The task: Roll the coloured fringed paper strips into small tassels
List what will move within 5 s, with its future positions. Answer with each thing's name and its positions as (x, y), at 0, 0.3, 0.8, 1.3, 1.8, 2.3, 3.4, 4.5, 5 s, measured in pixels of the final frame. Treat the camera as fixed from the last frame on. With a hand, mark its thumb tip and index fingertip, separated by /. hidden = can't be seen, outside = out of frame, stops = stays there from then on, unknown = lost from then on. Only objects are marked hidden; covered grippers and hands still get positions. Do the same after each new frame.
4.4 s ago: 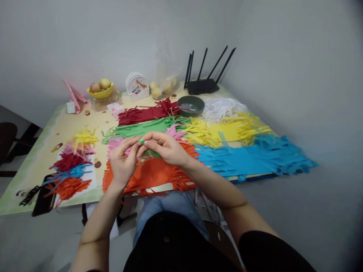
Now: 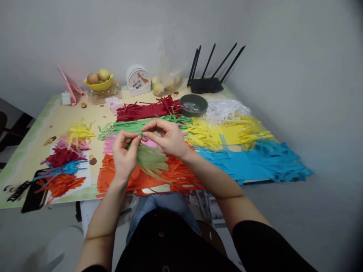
green fringed paper strip: (147, 156) (145, 154) (143, 158) (139, 158) (133, 160) (73, 120) (75, 127) stops
green fringed paper strip: hidden hidden hidden hidden hidden (135, 129) (152, 125) (149, 122) (146, 116)
left hand: (143, 134)/(137, 137) (143, 135)/(139, 137) (142, 136)/(140, 136) (133, 141)/(126, 140) (131, 142)/(124, 143) (69, 110)/(72, 107) (151, 135)/(151, 130) (145, 126)/(147, 126) (131, 118)/(132, 117)
right hand: (142, 134)/(142, 132) (143, 134)/(143, 133) (141, 136)/(142, 137) (135, 134)/(136, 135) (132, 134)/(133, 137) (148, 121)/(147, 118) (161, 130)/(160, 129) (151, 133)/(148, 132) (148, 124)/(149, 121)

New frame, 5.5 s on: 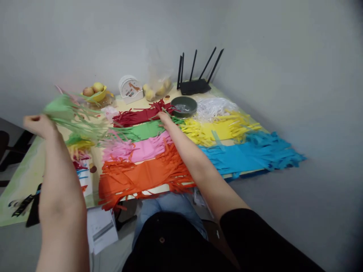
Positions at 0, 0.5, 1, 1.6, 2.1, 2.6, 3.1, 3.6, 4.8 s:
green fringed paper strip: (134, 125) (123, 130) (126, 137) (130, 132) (130, 141) (132, 144) (140, 149) (134, 143) (135, 145)
right hand: (153, 114)/(155, 114) (124, 137)/(117, 115) (137, 134)/(129, 127) (153, 130)/(141, 125) (158, 133)/(145, 130) (163, 133)/(153, 141) (161, 150)/(144, 141) (149, 140)/(145, 137) (148, 143)/(148, 141)

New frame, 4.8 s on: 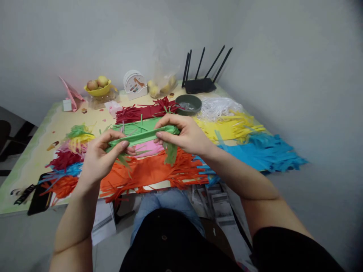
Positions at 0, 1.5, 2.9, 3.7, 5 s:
green fringed paper strip: (143, 137) (140, 139) (145, 136) (138, 117) (143, 138)
left hand: (128, 143)/(127, 140) (130, 144)/(131, 139) (138, 137)/(141, 135) (132, 104)/(130, 105) (142, 130)/(140, 130)
right hand: (156, 135)/(156, 133) (152, 136)/(148, 134) (144, 141)/(142, 140) (176, 86)/(173, 90) (145, 129)/(142, 128)

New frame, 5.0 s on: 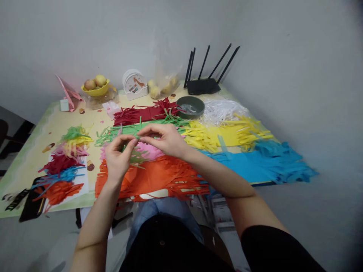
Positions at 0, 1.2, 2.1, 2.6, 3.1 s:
green fringed paper strip: (136, 152) (114, 182) (63, 178) (60, 142) (84, 122)
left hand: (138, 140)/(136, 139) (117, 158)/(112, 158) (60, 160)/(61, 155) (86, 139)/(83, 142) (107, 132)/(117, 123)
right hand: (140, 139)/(137, 138) (115, 159)/(115, 157) (130, 175)/(125, 161) (186, 151)/(182, 152) unknown

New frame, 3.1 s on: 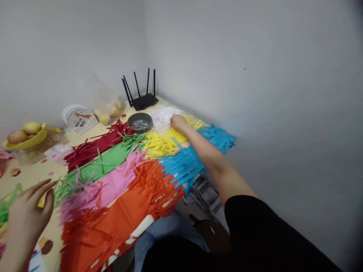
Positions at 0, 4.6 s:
left hand: (55, 196)/(66, 179) (111, 156)/(113, 160)

